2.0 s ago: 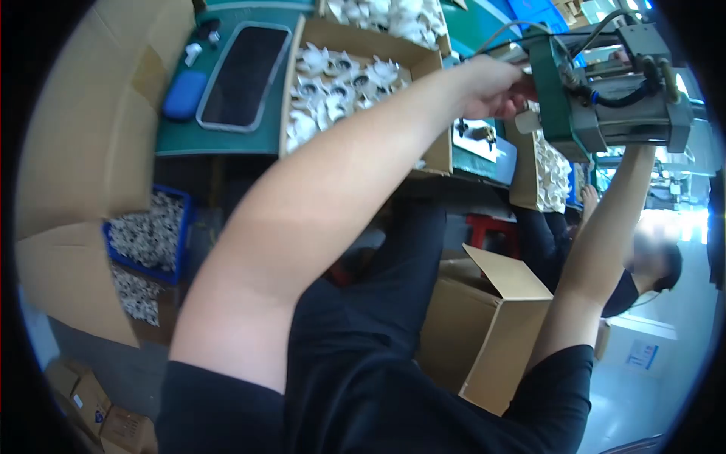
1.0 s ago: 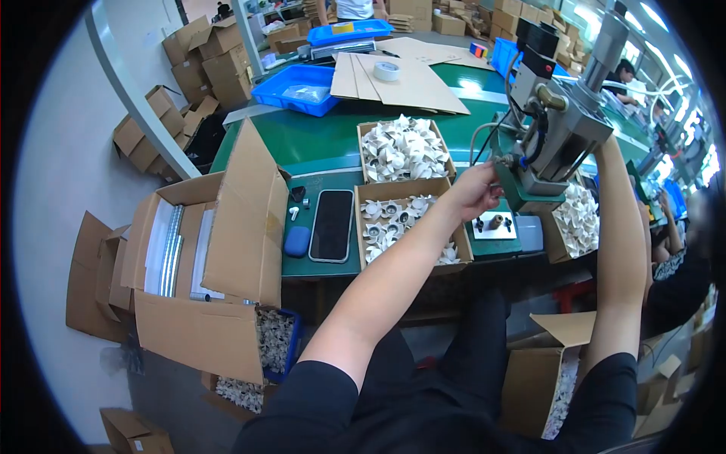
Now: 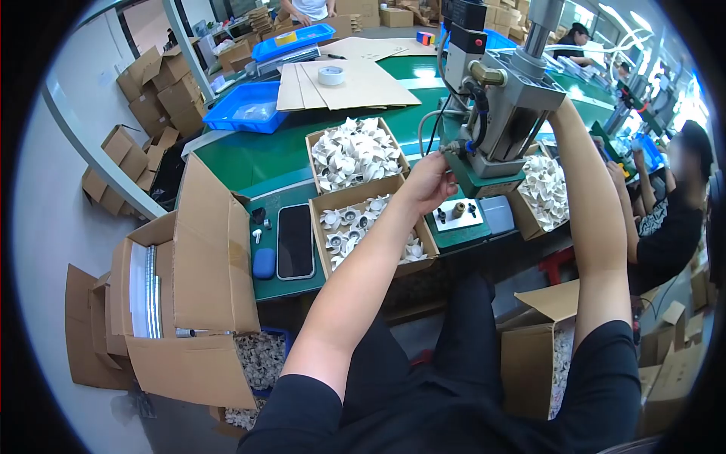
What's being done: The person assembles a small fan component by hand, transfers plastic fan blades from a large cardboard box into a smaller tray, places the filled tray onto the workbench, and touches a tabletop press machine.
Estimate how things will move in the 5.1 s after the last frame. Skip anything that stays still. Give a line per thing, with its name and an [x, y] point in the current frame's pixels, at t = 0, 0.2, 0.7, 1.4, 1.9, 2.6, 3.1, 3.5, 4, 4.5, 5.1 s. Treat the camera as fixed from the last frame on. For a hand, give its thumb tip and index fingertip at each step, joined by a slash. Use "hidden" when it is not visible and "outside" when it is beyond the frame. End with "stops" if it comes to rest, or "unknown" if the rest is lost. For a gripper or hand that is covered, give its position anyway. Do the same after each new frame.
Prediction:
right hand: [526, 71]/[513, 66] [520, 67]/[506, 63] [518, 69]/[502, 65] [501, 84]/[488, 79] [510, 89]/[493, 84] [512, 74]/[498, 70] [518, 79]/[505, 74] [513, 67]/[503, 63] [524, 70]/[510, 67] [523, 62]/[508, 58] [519, 54]/[503, 49]

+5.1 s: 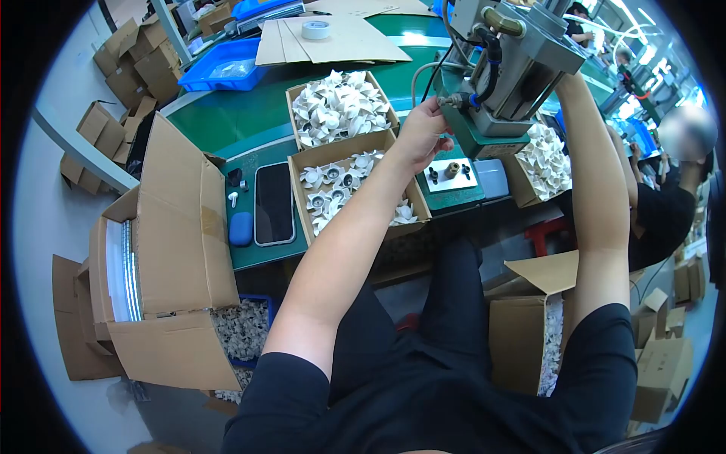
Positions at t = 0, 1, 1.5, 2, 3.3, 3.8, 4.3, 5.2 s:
left hand: [460, 111]/[459, 105] [458, 112]/[456, 106] [459, 109]/[457, 103] [420, 117]/[417, 116] [344, 325]/[319, 303] [358, 333]/[336, 309] [364, 322]/[333, 303] [364, 269]/[359, 263]
right hand: [528, 16]/[512, 9] [553, 60]/[539, 52] [581, 127]/[562, 117] [585, 166]/[570, 171] [479, 281]/[507, 248] [518, 271]/[513, 243] [539, 266]/[515, 252] [440, 274]/[421, 253]

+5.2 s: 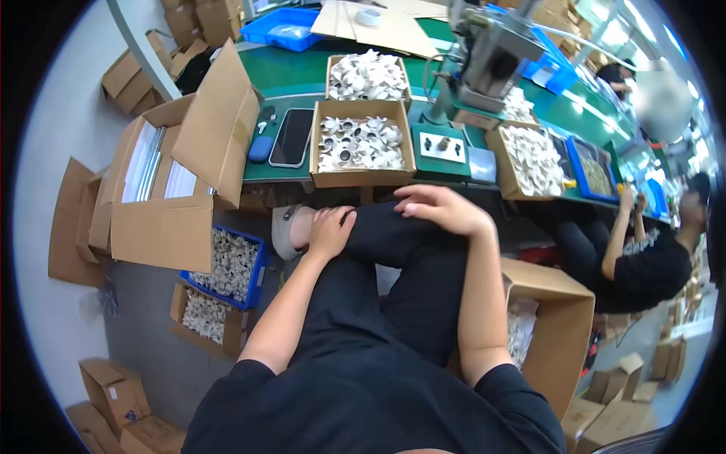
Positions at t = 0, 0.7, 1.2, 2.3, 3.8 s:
left hand: [351, 208]/[348, 204] [324, 211]/[322, 204] [305, 211]/[303, 205] [305, 261]/[312, 243] [159, 156]/[152, 159]
right hand: [408, 207]/[398, 192] [354, 216]/[363, 195] [417, 144]/[396, 168] [514, 160]/[499, 215] [270, 118]/[274, 110]

